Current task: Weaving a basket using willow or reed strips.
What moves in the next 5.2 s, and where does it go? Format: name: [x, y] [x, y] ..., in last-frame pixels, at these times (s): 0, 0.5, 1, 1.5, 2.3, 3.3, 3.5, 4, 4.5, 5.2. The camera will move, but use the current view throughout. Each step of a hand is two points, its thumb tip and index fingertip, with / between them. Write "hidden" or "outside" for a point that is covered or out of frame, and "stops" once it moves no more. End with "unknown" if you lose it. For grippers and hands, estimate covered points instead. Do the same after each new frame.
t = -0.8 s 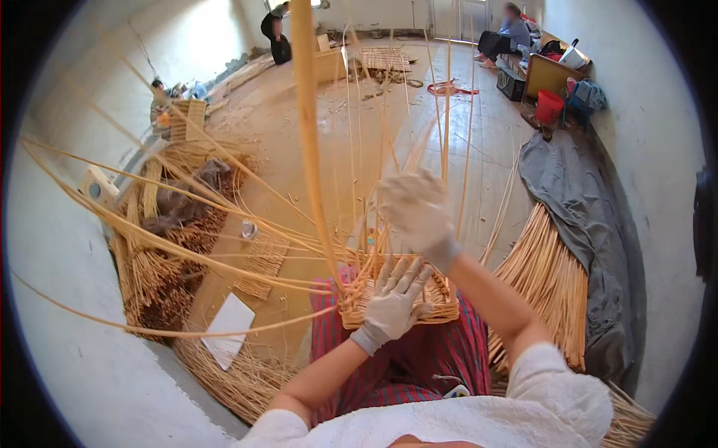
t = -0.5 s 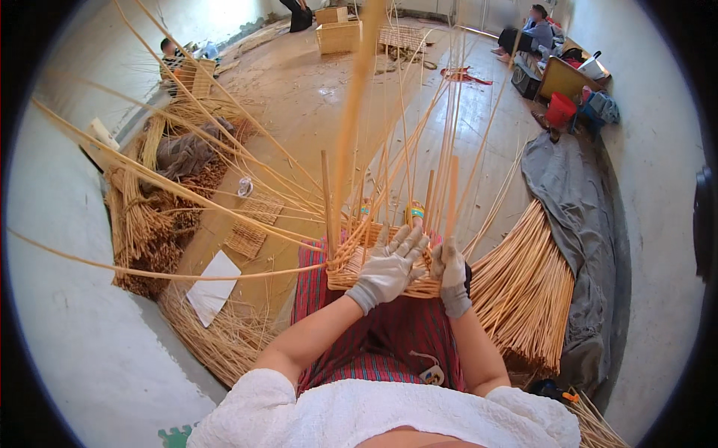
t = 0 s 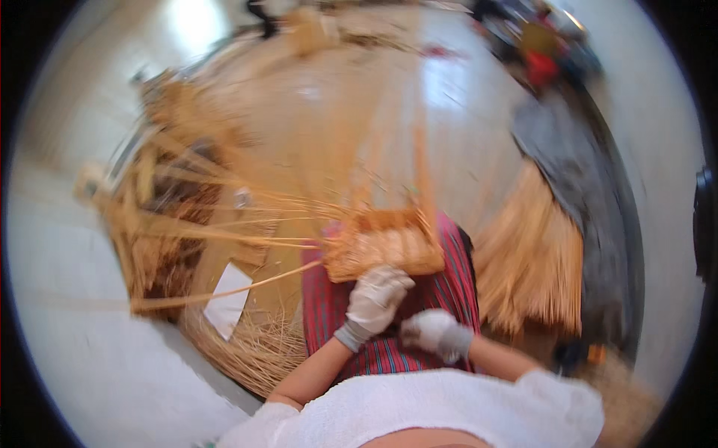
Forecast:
single long willow strip: hidden hidden hidden hidden [520, 258] [545, 217] [545, 246] [536, 242] [517, 231] [513, 187]
left hand: [400, 288]/[406, 281] [438, 338]/[447, 331] [436, 328]/[441, 329] [435, 328]/[441, 331] [435, 325]/[440, 327] [440, 349]/[443, 348] [438, 342]/[441, 336] [436, 317]/[431, 319] [417, 328]/[413, 332] [393, 265]/[387, 251]
right hand: [404, 344]/[404, 338] [483, 299]/[490, 287] [482, 289]/[481, 292] [500, 290]/[503, 289] [516, 276]/[509, 276] [528, 244]/[514, 222] [524, 271]/[506, 253] [556, 234]/[536, 237] [484, 263]/[483, 249] [479, 214]/[480, 207]

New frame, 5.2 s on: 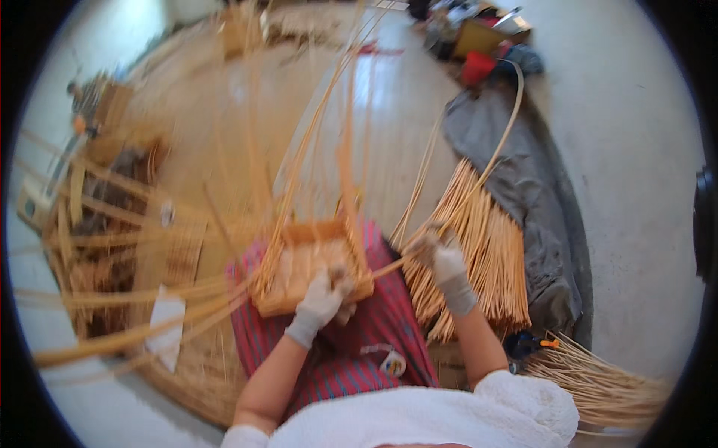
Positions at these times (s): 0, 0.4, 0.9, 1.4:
single long willow strip: [466, 202] [318, 189] [437, 228] [431, 219]
left hand: [334, 284]/[327, 269] [344, 278]/[343, 284] [350, 283]/[343, 264] [367, 287]/[362, 244]
right hand: [427, 229]/[429, 222] [333, 188]/[324, 152] [432, 214]/[423, 218] [433, 215]/[427, 216]

